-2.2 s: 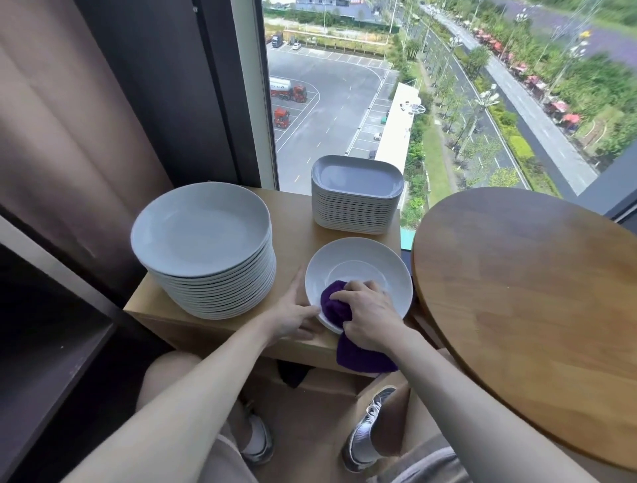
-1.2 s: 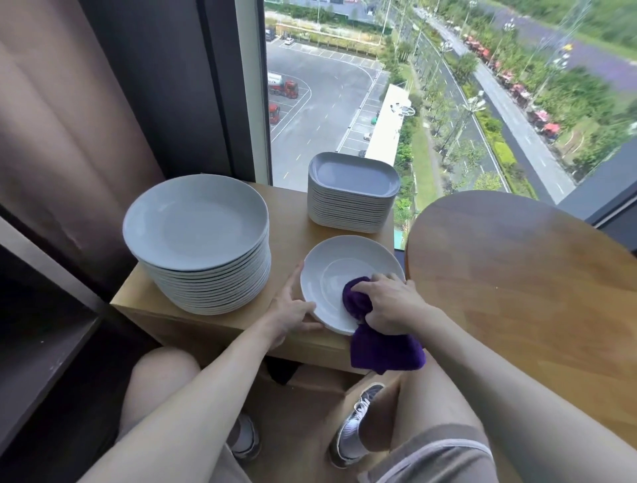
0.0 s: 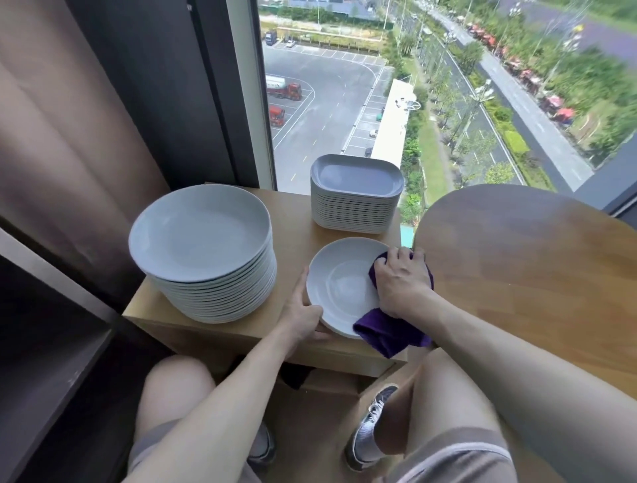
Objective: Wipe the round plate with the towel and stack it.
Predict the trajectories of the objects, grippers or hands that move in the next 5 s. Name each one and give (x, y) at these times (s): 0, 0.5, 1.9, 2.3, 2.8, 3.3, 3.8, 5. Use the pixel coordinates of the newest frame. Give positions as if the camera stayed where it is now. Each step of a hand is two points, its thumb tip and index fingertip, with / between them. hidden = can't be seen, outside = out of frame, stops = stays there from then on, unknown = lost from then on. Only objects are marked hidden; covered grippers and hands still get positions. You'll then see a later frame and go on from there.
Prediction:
purple towel: (389, 321) (369, 354) (353, 342) (363, 310) (363, 332) (364, 336) (388, 341) (299, 286)
round white plate: (358, 287) (361, 282) (361, 283) (359, 284) (359, 285) (356, 283) (352, 276) (204, 214)
left hand: (319, 315)/(310, 264) (327, 308)/(312, 263) (331, 298)/(312, 266) (323, 306)/(309, 267) (321, 304)/(311, 269) (315, 297)/(310, 259) (313, 284)/(313, 239) (153, 246)/(139, 201)
right hand: (382, 284)/(388, 265) (344, 327)/(341, 307) (325, 312)/(330, 293) (348, 279)/(352, 259) (364, 310)/(361, 293) (368, 310)/(366, 281) (397, 314)/(391, 291) (309, 254)/(310, 224)

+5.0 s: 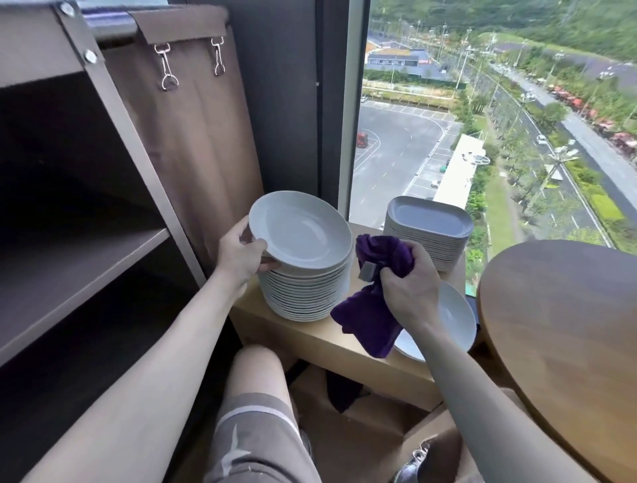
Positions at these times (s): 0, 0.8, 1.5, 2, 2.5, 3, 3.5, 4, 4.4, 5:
purple towel: (373, 297) (393, 340) (441, 336) (451, 268) (421, 320) (417, 328) (443, 312) (415, 312) (409, 324) (458, 332)
round white plate: (438, 321) (438, 321) (438, 321) (414, 320) (415, 318) (415, 318) (412, 322) (422, 321) stops
left hand: (264, 247)/(260, 213) (261, 253)/(264, 251) (379, 313)/(380, 294) (381, 326)/(371, 303) (389, 324)/(376, 284) (384, 327)/(375, 286) stops
right hand: (385, 271)/(389, 247) (402, 314)/(404, 289) (454, 308)/(459, 289) (465, 269)/(459, 233) (420, 330)/(419, 308) (417, 321)/(428, 309) (460, 295)/(455, 283) (397, 317)/(400, 299) (397, 334)/(388, 317) (436, 292)/(440, 293)

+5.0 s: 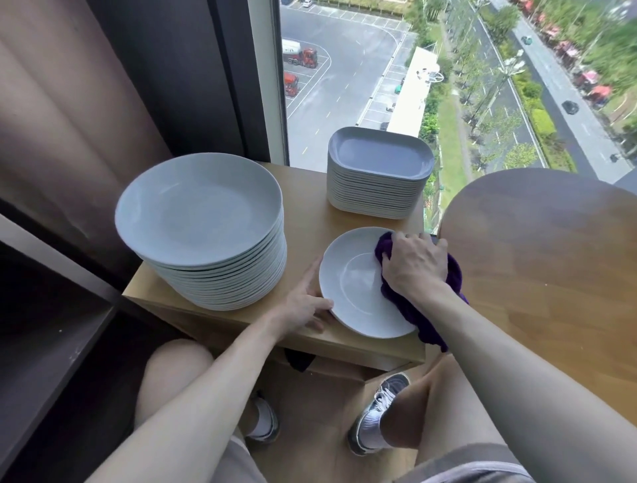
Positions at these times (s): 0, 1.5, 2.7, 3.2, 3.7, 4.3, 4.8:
purple towel: (416, 294) (395, 284) (399, 305) (402, 345) (363, 319) (395, 317) (370, 341)
left hand: (328, 304)/(325, 252) (332, 307)/(328, 255) (333, 302)/(323, 263) (334, 300)/(322, 262) (333, 286)/(331, 263) (326, 283)/(321, 262) (326, 282)/(330, 262)
right hand: (392, 250)/(396, 250) (357, 267)/(364, 248) (367, 270)/(370, 249) (376, 303)/(383, 296) (335, 278)/(336, 265) (377, 274)/(383, 259) (346, 309)/(348, 295)

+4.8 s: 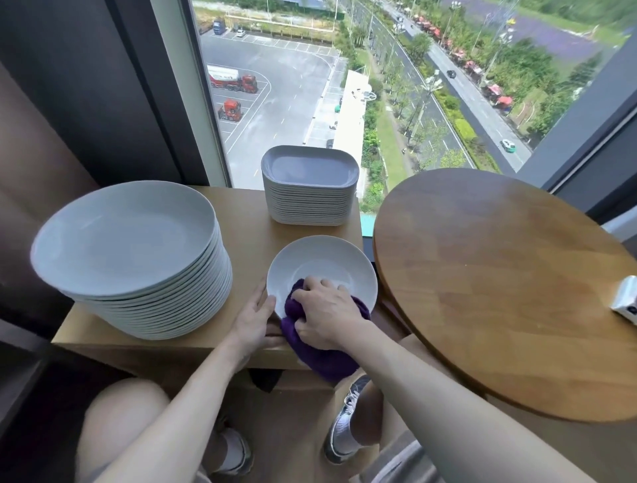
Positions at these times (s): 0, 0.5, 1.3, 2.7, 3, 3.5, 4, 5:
purple towel: (322, 344) (322, 314) (315, 356) (292, 307) (261, 329) (296, 357) (327, 353) (321, 335)
round white plate: (322, 284) (324, 285) (324, 284) (165, 201) (105, 220) (124, 225) (122, 235) (122, 235)
round white plate: hidden hidden hidden outside outside outside outside (315, 289)
left hand: (275, 295)/(276, 275) (277, 297)/(273, 277) (281, 294)/(278, 276) (62, 240)/(65, 195) (4, 266)/(12, 233) (23, 258)/(46, 232) (63, 253)/(65, 226) (293, 306)/(289, 278)
right hand: (295, 317)/(297, 303) (309, 274)/(304, 256) (283, 342)/(292, 320) (287, 286)/(286, 240) (254, 308)/(246, 267) (287, 336)/(284, 298) (317, 331)/(317, 298) (305, 313)/(287, 295)

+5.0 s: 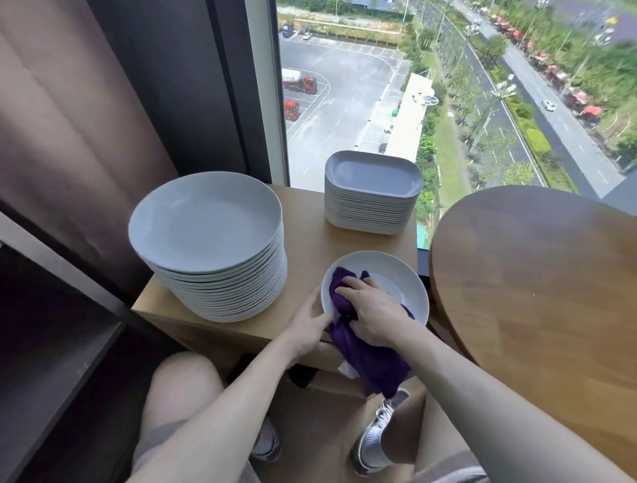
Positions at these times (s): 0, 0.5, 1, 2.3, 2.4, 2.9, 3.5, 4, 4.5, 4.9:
purple towel: (366, 341) (398, 349) (365, 345) (339, 332) (340, 328) (384, 348) (348, 328) (373, 341) (345, 329) (382, 325)
round white plate: (375, 296) (375, 306) (380, 307) (361, 294) (357, 288) (355, 294) stops
left hand: (342, 308)/(341, 279) (332, 315)/(324, 288) (336, 309)/(340, 293) (315, 297)/(321, 286) (313, 298)/(314, 284) (313, 297)/(308, 282) (316, 296)/(313, 285) (315, 295)/(310, 280) (315, 291)/(315, 283) (315, 299)/(311, 288)
right hand: (352, 317)/(336, 297) (390, 325)/(390, 305) (351, 328)/(336, 305) (329, 317)/(318, 287) (330, 305)/(325, 277) (373, 323)/(369, 304) (334, 299)/(327, 274) (365, 320)/(362, 290) (323, 304)/(322, 278) (378, 299)/(382, 271)

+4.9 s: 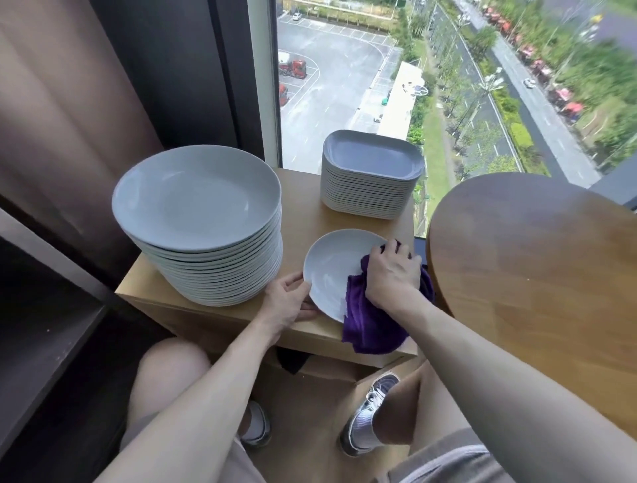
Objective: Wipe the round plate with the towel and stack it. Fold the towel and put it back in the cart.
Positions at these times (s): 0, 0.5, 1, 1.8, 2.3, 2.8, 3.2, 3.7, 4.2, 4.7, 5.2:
purple towel: (380, 309) (344, 352) (403, 352) (346, 288) (304, 293) (312, 306) (324, 311) (348, 337) (336, 320) (359, 323) (351, 315)
round white plate: (355, 276) (358, 276) (363, 277) (222, 154) (203, 186) (204, 190) (198, 191) stops
left hand: (313, 282)/(308, 271) (313, 282)/(317, 274) (329, 304)/(320, 286) (155, 189)/(142, 175) (131, 200)/(138, 205) (132, 219)/(143, 214) (289, 242)/(295, 250) (339, 280)/(353, 262) (305, 265)/(326, 236) (315, 290)/(329, 258) (298, 224)/(296, 220)
right hand: (376, 283)/(380, 255) (335, 320)/(328, 311) (406, 330)/(400, 300) (348, 266)/(347, 215) (308, 272)/(299, 225) (313, 283)/(306, 235) (313, 295)/(323, 235) (352, 341)/(361, 245) (375, 281)/(358, 258) (405, 255)/(390, 238) (420, 250)/(429, 240)

